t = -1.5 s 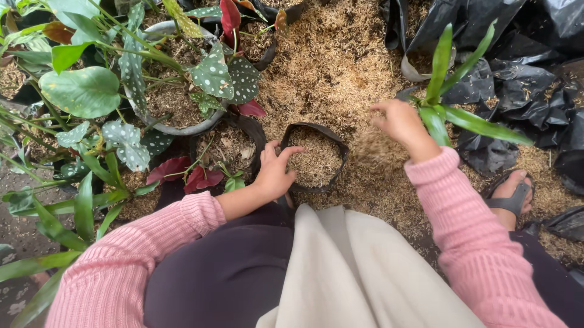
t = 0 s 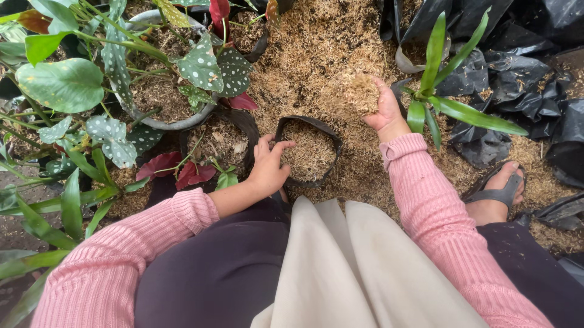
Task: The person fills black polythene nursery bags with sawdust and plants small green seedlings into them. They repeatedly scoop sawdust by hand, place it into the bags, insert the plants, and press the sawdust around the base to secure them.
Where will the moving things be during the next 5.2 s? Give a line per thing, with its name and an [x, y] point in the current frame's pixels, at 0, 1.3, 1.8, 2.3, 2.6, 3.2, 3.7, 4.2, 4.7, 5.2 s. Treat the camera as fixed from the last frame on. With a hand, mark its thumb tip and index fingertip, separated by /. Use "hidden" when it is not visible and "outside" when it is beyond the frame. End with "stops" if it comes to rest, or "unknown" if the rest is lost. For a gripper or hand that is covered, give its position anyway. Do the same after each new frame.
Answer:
left hand: [285, 168]/[292, 145] [278, 164]/[290, 142] [280, 164]/[290, 142] [280, 163]/[289, 141] [280, 164]/[288, 141] [279, 164]/[287, 141] [276, 166]/[283, 136] [273, 164]/[282, 139] [278, 161]/[285, 138] [278, 161]/[286, 140]
right hand: [374, 74]/[360, 74] [348, 121]/[347, 105] [371, 92]/[366, 73] [335, 97]/[331, 87] [328, 114]/[325, 97] [358, 103]/[350, 97] [308, 158]/[294, 144] [352, 119]/[343, 111] [380, 150]/[379, 143] [373, 149]/[368, 144]

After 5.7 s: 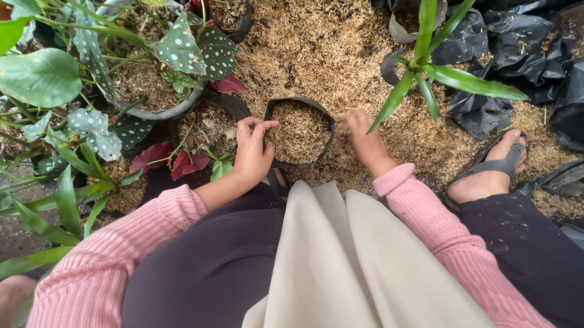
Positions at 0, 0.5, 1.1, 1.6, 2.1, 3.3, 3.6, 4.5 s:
black nursery bag filled with sawdust: [299, 132] [300, 133] [295, 135] [295, 136] [290, 135] [295, 148] stops
left hand: [267, 144]/[274, 122] [265, 144]/[273, 123] [264, 147]/[272, 125] [263, 145]/[272, 123] [266, 144]/[253, 121] [272, 165]/[253, 139] stops
right hand: [352, 125]/[344, 116] [338, 132]/[323, 106] [363, 98]/[348, 97] [360, 101]/[359, 105] [301, 119]/[293, 112] [348, 137]/[352, 131] [376, 109]/[364, 111] [283, 167]/[278, 152]

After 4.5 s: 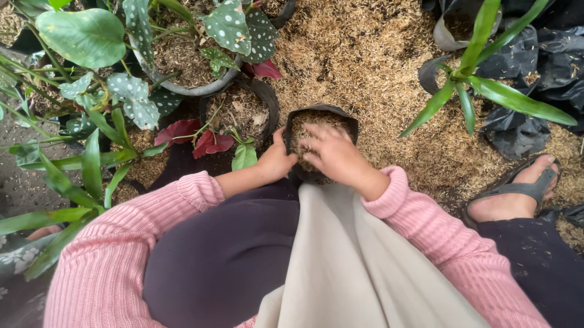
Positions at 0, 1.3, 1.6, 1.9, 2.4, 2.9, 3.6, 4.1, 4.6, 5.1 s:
black nursery bag filled with sawdust: [320, 139] [323, 138] [324, 139] [323, 132] [323, 135] [325, 135] [323, 137] [334, 136] [400, 126] [398, 111]
left hand: [293, 157]/[278, 129] [293, 153]/[281, 127] [293, 152]/[279, 127] [293, 149]/[278, 123] [297, 151]/[283, 120] [296, 152]/[281, 123] [299, 151]/[283, 123] [306, 151]/[294, 115] [382, 133]/[372, 118] [386, 140]/[363, 113]
right hand: [307, 158]/[304, 143] [329, 15]/outside [326, 31]/outside [357, 89]/[355, 71] [297, 24]/outside [308, 35]/[308, 6] [319, 133]/[309, 119] [379, 114]/[372, 104] [463, 115]/[455, 111] [415, 151]/[400, 128]

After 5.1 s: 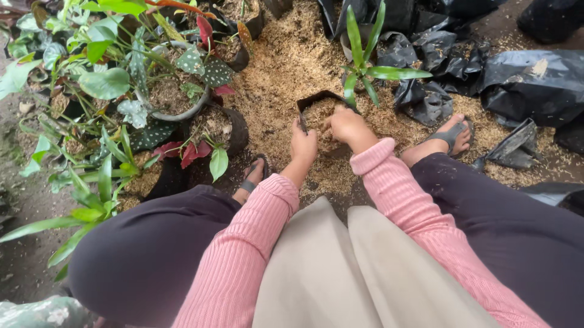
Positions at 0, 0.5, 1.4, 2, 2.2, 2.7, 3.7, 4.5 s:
black nursery bag filled with sawdust: [321, 116] [323, 116] [327, 115] [328, 131] stops
green long-leaved seedling with root ball: [360, 70] [360, 70] [359, 67] [379, 58] [387, 45] [345, 55] [377, 75] [385, 79]
small dark grey plastic seedling pot: [348, 79] [348, 79] [349, 76] [355, 67] [347, 51] [306, 70] [344, 70] [350, 68]
left hand: [312, 132]/[294, 120] [313, 133]/[297, 114] [340, 130]/[334, 115] [329, 97]/[328, 100] [315, 60]/[315, 56] [276, 70]/[277, 65] [314, 63]/[308, 67] [319, 63]/[311, 63]
right hand: [336, 137]/[322, 124] [328, 136]/[326, 124] [364, 93]/[373, 72] [373, 55]/[368, 55] [374, 48]/[372, 41] [334, 57]/[323, 50] [358, 55]/[343, 51] [363, 61]/[354, 53]

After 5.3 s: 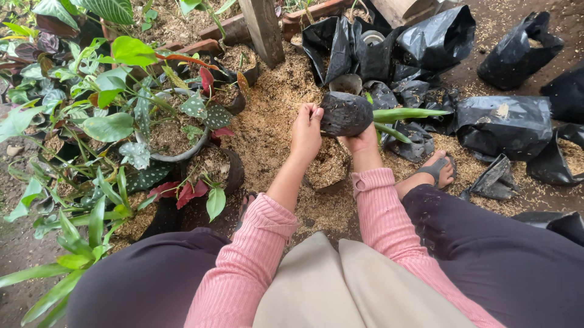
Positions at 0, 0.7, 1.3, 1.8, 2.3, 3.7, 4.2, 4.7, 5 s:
green long-leaved seedling with root ball: [381, 118] [382, 114] [366, 117] [358, 117] [360, 120] stops
small dark grey plastic seedling pot: [346, 114] [348, 111] [333, 121] [322, 123] [323, 125] [323, 126] [325, 125] [319, 125] [322, 121]
left hand: [320, 108]/[318, 115] [317, 105]/[316, 110] [301, 103]/[306, 117] [291, 102]/[301, 110] [290, 110]/[289, 122] [304, 110]/[287, 121] [307, 107]/[307, 115] [298, 106]/[297, 114] [304, 118]/[299, 97]
right hand: [360, 103]/[351, 100] [364, 100]/[356, 97] [357, 106]/[342, 100] [357, 106]/[334, 95] [350, 109]/[336, 103] [350, 109]/[340, 103] [358, 109]/[337, 103] [348, 109]/[335, 104] [351, 105]/[333, 100]

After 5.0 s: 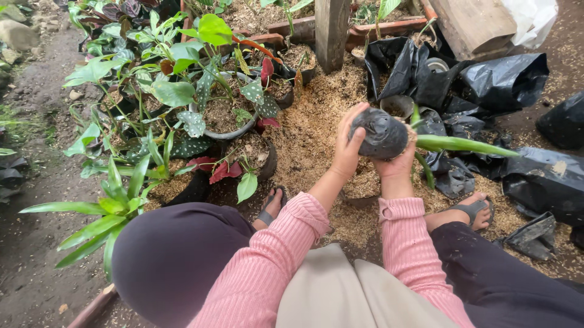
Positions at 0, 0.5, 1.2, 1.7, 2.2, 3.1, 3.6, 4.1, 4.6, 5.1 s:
black nursery bag filled with sawdust: [362, 182] [362, 182] [362, 182] [362, 182] [362, 182] [362, 182] [362, 182] [362, 176] [360, 172] [363, 170]
green long-leaved seedling with root ball: [420, 143] [413, 144] [405, 141] [409, 145] [401, 146] [395, 148] [393, 144] [420, 144] [408, 147] [411, 146]
small dark grey plastic seedling pot: [379, 134] [381, 138] [365, 133] [372, 130] [373, 130] [366, 119] [325, 106] [304, 155] stops
left hand: [365, 126]/[364, 106] [365, 114]/[375, 118] [348, 104]/[353, 112] [362, 121]/[365, 107] [364, 118]/[366, 115] [352, 107]/[357, 103] [305, 100]/[307, 99] [364, 179]/[362, 173] [382, 194]/[364, 171] [383, 198]/[361, 180]
right hand: [409, 125]/[393, 117] [391, 122]/[381, 118] [407, 126]/[370, 119] [402, 126]/[378, 115] [400, 128]/[375, 118] [391, 126]/[373, 116] [407, 135]/[390, 123] [440, 144]/[421, 127] [424, 141]/[407, 130] [428, 140]/[410, 130]

